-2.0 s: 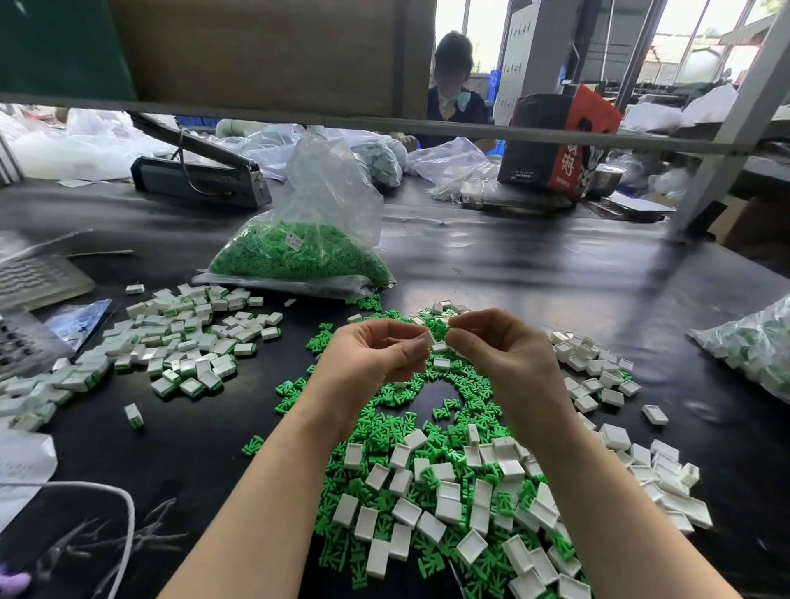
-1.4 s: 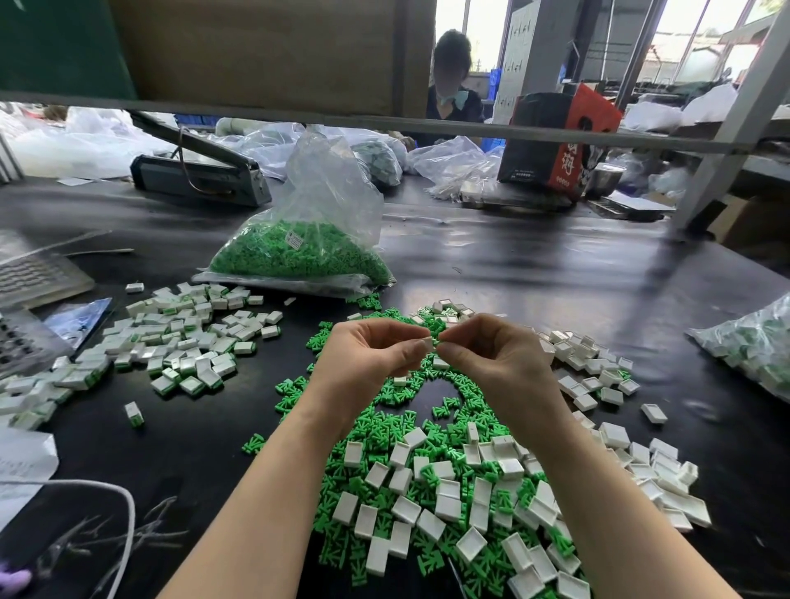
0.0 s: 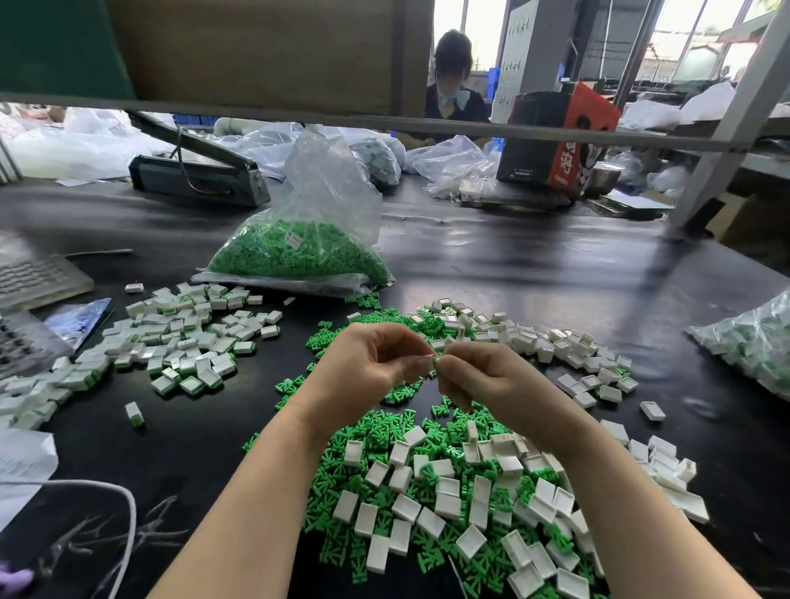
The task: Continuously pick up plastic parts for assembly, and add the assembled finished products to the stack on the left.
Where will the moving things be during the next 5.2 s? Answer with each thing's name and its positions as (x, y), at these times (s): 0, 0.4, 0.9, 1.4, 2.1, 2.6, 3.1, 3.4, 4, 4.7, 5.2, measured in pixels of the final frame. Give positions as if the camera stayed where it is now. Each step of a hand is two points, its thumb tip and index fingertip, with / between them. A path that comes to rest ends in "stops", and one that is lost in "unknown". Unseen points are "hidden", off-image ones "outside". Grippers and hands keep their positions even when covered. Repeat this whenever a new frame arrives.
small white plastic cap: (433, 361) (443, 354) (444, 350) (441, 347) (439, 348) (443, 342) hidden hidden hidden hidden hidden
small green plastic clip: (437, 359) (447, 354) (448, 349) (445, 347) (440, 348) (445, 342) hidden hidden hidden hidden hidden
left hand: (431, 366)/(437, 360) (446, 359)/(446, 355) (441, 354)/(447, 349) (436, 350)/(444, 350) (442, 349)/(452, 346) (443, 343)/(447, 343) (430, 357)/(426, 357) (436, 355)/(428, 356) (426, 350)/(428, 357) (226, 343)/(239, 322) (288, 318)/(306, 308)
right hand: (434, 365)/(444, 392) (450, 337)/(419, 375) (450, 334)/(413, 355) (450, 333)/(413, 356) (443, 339)/(404, 336) (445, 328)/(398, 350) (431, 346)/(399, 353) (430, 344)/(396, 346) (426, 333)/(400, 376) (489, 375)/(489, 377) (506, 392)/(511, 393)

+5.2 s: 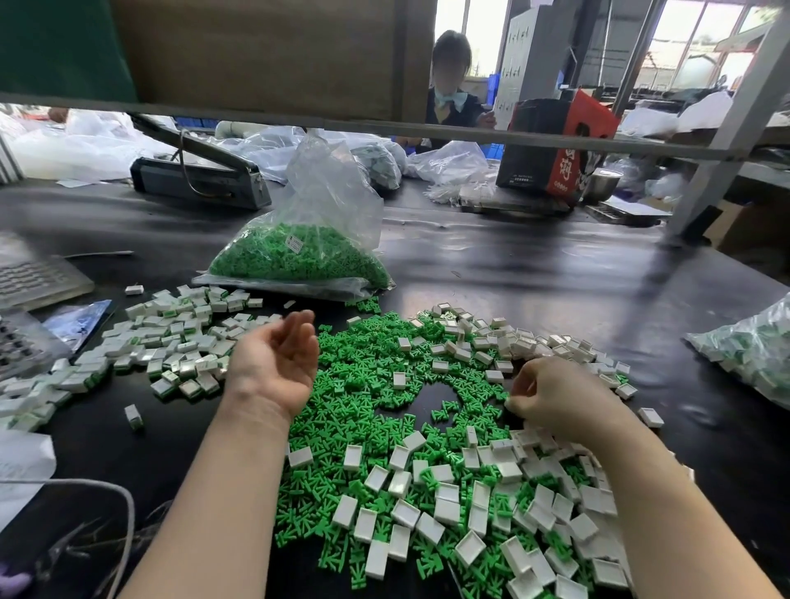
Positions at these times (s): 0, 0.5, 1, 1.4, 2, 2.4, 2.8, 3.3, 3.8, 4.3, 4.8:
small white plastic cap: hidden (461, 338) (446, 340) (429, 328) (405, 323) (415, 324) (439, 344) (437, 342) (438, 359) (433, 372) (433, 377)
small green plastic clip: hidden hidden hidden hidden hidden (447, 339) (452, 331) (447, 335) (443, 355) (437, 370) (437, 375)
left hand: (289, 322)/(307, 312) (457, 358)/(455, 322) (451, 350)/(448, 332) (435, 338)/(435, 326) (403, 323)/(417, 319) (417, 328)/(417, 327) (436, 347)/(438, 345) (435, 346)/(436, 344) (436, 358)/(442, 356) (427, 369)/(431, 386) (427, 376)/(431, 391)
right hand: (506, 398)/(510, 399) (468, 343)/(452, 349) (448, 350)/(432, 353) (432, 376)/(433, 381) (425, 420)/(428, 420) (450, 343)/(446, 335) (455, 328)/(455, 328) (449, 332)/(451, 332) (444, 359)/(450, 382) (433, 371)/(445, 400) (433, 381)/(453, 409)

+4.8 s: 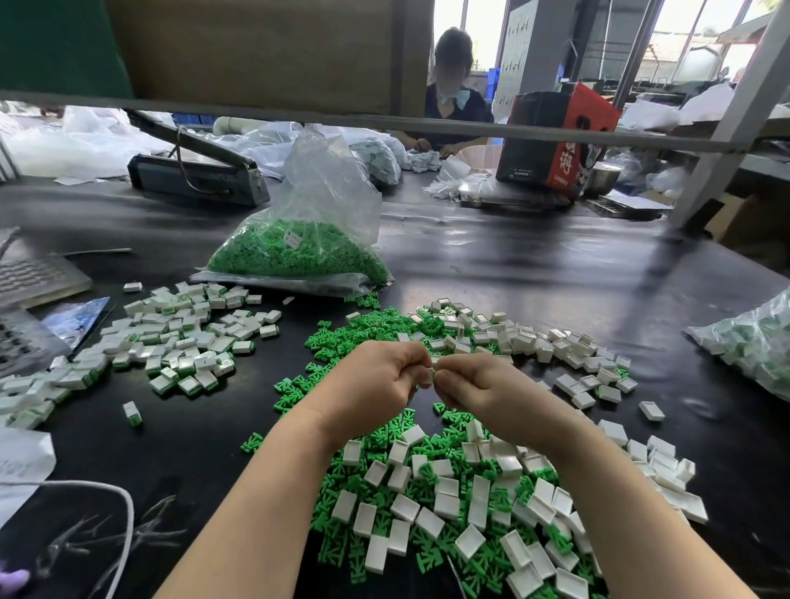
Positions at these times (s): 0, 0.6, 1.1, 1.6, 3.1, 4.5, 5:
small white plastic cap: (432, 372) (430, 368) (434, 345) (443, 346) hidden hidden hidden
small green plastic clip: (436, 369) (434, 365) (439, 344) (449, 343) hidden hidden hidden
left hand: (426, 370)/(430, 386) (425, 366)/(437, 374) (435, 343)/(442, 344) (440, 346)/(450, 352) (430, 367)/(440, 387) (434, 362)/(441, 389) (435, 359)/(445, 383)
right hand: (432, 376)/(452, 403) (428, 376)/(445, 405) (454, 325)/(435, 377) (453, 323)/(430, 362) (429, 351)/(399, 383) (435, 345)/(407, 387) (427, 350)/(396, 371)

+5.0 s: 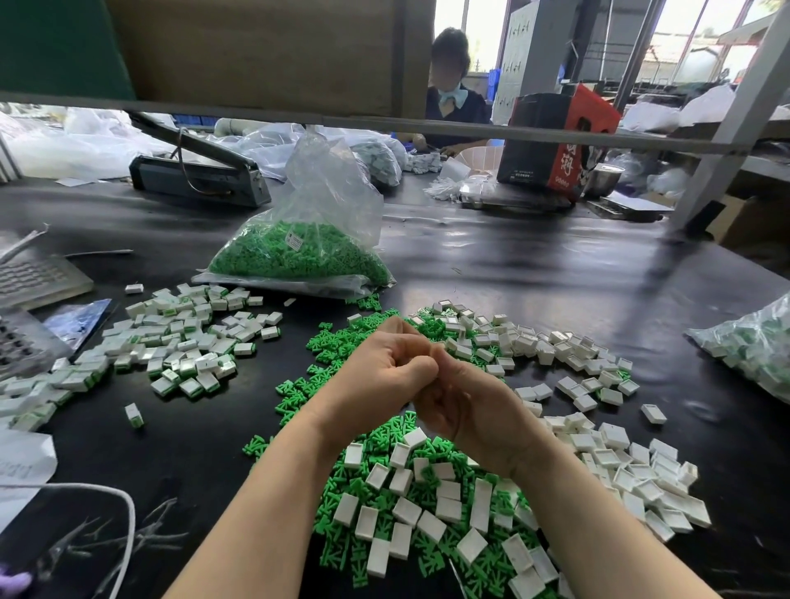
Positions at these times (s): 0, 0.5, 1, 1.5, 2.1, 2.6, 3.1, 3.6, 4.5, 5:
small green plastic clip: hidden (440, 363) hidden hidden hidden hidden (426, 344) hidden hidden hidden
left hand: (437, 362)/(448, 387) (437, 363)/(457, 376) (434, 365)/(446, 383) (437, 366)/(445, 384) (437, 363)/(445, 377) (429, 360)/(440, 379) (425, 354)/(435, 347) (420, 370)/(421, 357) (206, 355)/(218, 335) (352, 323)/(367, 326)
right hand: (430, 353)/(398, 374) (440, 336)/(402, 367) (430, 349)/(410, 387) (427, 353)/(390, 363) (430, 355)/(395, 374) (429, 344)/(400, 381) (436, 343)/(423, 372) (418, 369)/(426, 368) (483, 365)/(481, 363) (409, 390)/(381, 362)

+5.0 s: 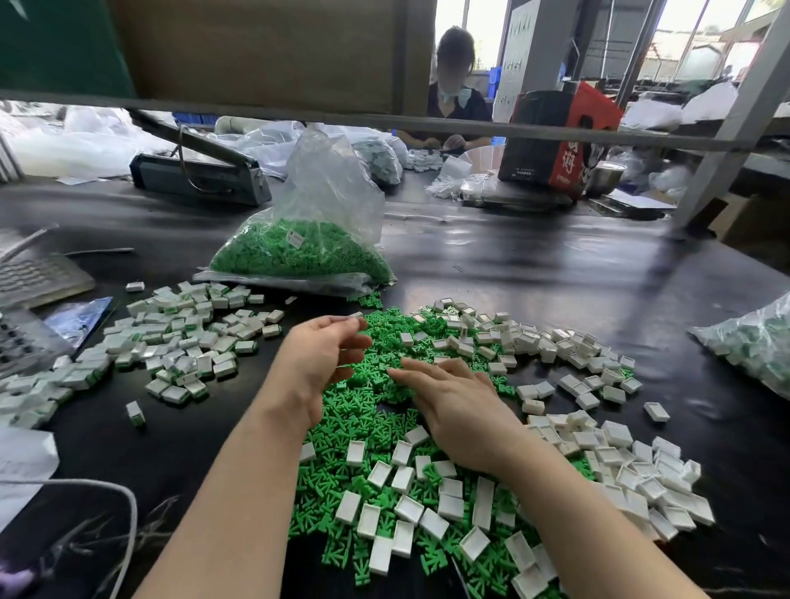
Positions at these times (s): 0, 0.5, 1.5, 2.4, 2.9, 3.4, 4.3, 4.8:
small white plastic cap: hidden hidden (399, 330) (419, 323) (427, 337) (429, 354) (429, 385) (431, 382)
small green plastic clip: hidden hidden hidden (446, 327) (437, 336) (436, 354) (432, 384) (434, 379)
left hand: (354, 320)/(369, 324) (419, 359)/(419, 363) (416, 343)/(405, 329) (419, 338)/(413, 330) (425, 342)/(421, 335) (424, 358)/(427, 357) (428, 383)/(423, 400) (428, 382)/(427, 398)
right hand: (412, 388)/(384, 360) (410, 372)/(414, 330) (410, 414)/(406, 410) (451, 334)/(444, 321) (438, 340)/(439, 334) (438, 357)/(446, 383) (432, 388)/(450, 410) (435, 384)/(447, 404)

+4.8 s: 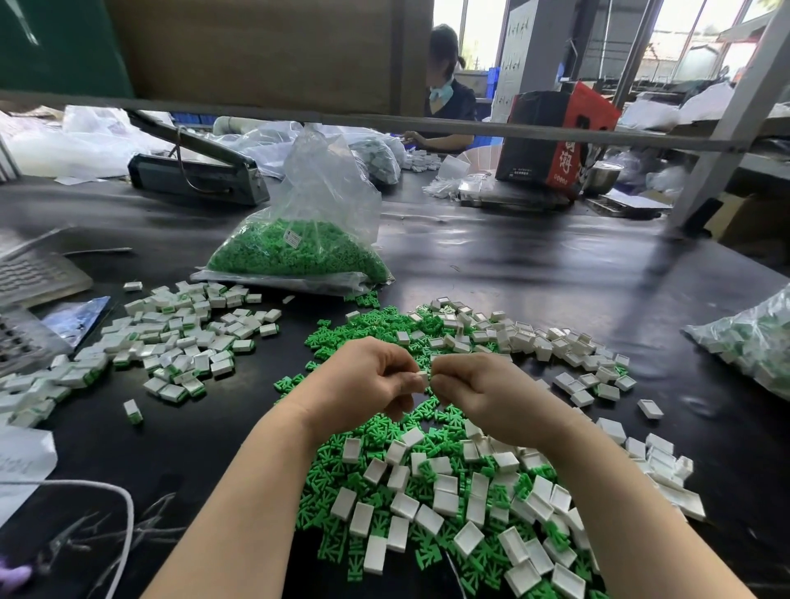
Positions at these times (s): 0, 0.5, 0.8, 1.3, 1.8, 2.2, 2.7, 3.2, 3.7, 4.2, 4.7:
small white plastic cap: (426, 379) (423, 367) (417, 360) (421, 361) (422, 380) (422, 386) (422, 365) (422, 343) (438, 337) hidden hidden
small green plastic clip: (430, 377) (436, 357) (439, 354) (430, 358) (424, 378) (424, 383) (426, 364) (429, 343) (442, 335) (442, 331) hidden
left hand: (423, 380)/(422, 395) (427, 370)/(428, 375) (421, 368)/(417, 359) (427, 367)/(423, 358) (419, 377)/(420, 393) (420, 386)/(421, 398) (422, 392)/(425, 402) (426, 353)/(434, 348) (435, 343)/(443, 339) (443, 337)/(448, 341) (421, 358)/(435, 360)
right hand: (431, 381)/(442, 401) (437, 369)/(454, 385) (437, 358)/(457, 385) (430, 362)/(448, 390) (423, 378)/(444, 403) (422, 388)/(440, 410) (418, 394)/(418, 415) (440, 338)/(432, 394) (445, 314)/(406, 350) (446, 312)/(414, 347) (423, 341)/(400, 358)

